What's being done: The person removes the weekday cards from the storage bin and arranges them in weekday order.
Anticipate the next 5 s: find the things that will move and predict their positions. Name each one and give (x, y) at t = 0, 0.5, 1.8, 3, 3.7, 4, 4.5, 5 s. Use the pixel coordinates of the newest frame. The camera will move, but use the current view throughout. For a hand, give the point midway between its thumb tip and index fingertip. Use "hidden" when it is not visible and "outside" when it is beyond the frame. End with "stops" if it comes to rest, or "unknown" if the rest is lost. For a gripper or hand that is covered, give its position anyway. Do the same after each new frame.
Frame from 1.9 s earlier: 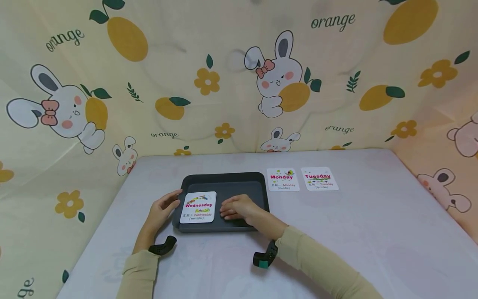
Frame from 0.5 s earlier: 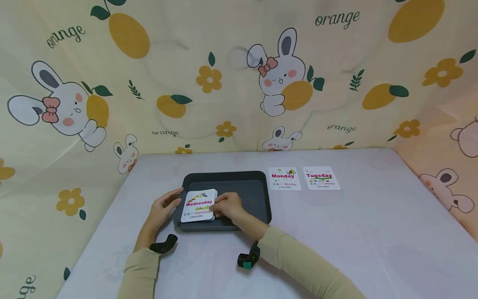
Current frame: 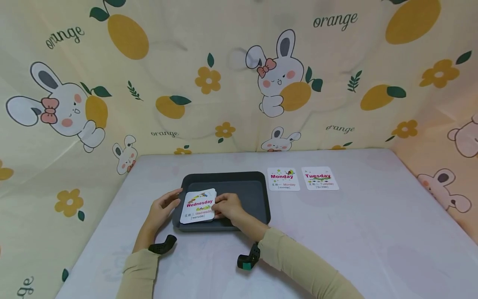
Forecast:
Wednesday flashcard: (199, 206) (200, 205) (209, 201) (242, 196) (271, 178) (282, 174) (301, 170) (322, 170)
right hand: (217, 205) (218, 203) (230, 199) (262, 193) (291, 178) (302, 174) (319, 171) (339, 171)

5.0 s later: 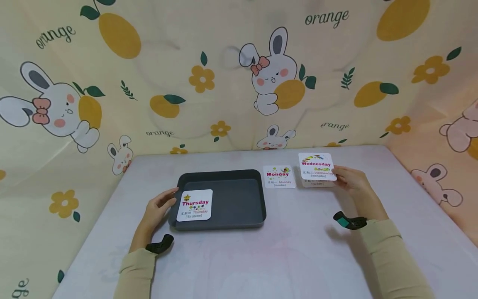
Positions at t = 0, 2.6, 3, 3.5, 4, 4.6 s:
Wednesday flashcard: (317, 167) (353, 175) stops
right hand: (334, 167) (377, 175) (375, 176) (375, 177) (373, 177) (352, 179)

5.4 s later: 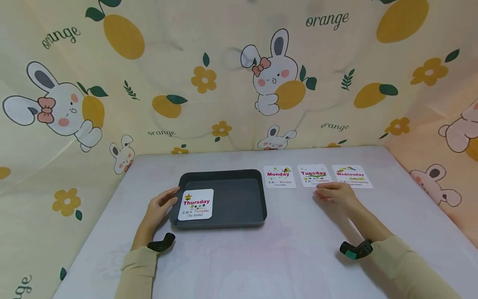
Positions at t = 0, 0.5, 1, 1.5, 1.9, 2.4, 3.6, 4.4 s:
right hand: (320, 189) (304, 193) (290, 195) (276, 197) (267, 198) (257, 201) (227, 205) (219, 205)

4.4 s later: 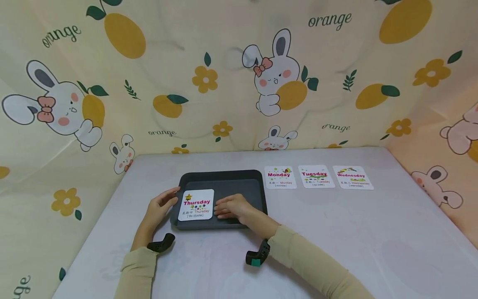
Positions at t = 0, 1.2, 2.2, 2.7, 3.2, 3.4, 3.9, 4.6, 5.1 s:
Thursday flashcard: (196, 204) (195, 203) (199, 201) (201, 199) (203, 197) (207, 197) (223, 197) (241, 199) (256, 198)
right hand: (220, 205) (211, 205) (216, 202) (220, 199) (224, 198) (228, 198) (244, 200) (263, 201) (276, 201)

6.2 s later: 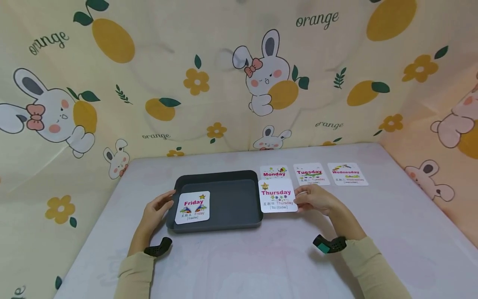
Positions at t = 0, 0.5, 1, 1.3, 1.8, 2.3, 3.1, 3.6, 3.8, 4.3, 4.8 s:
Thursday flashcard: (277, 196) (280, 201) (282, 205) (281, 206) (282, 210) stops
right hand: (296, 199) (300, 205) (301, 210) (300, 211) (302, 215) (302, 216) (289, 200) (265, 200) (258, 201) (240, 203) (227, 202)

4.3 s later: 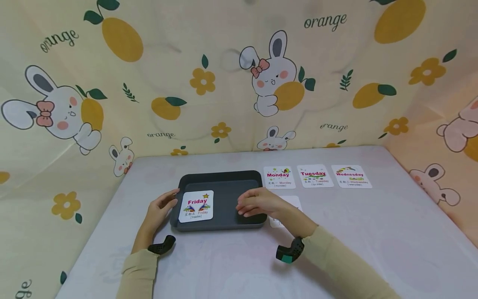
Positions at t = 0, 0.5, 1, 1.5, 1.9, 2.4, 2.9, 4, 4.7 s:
right hand: (244, 202) (231, 202) (224, 204) (218, 206) (218, 206) (213, 205) (212, 205) (214, 205) (218, 203)

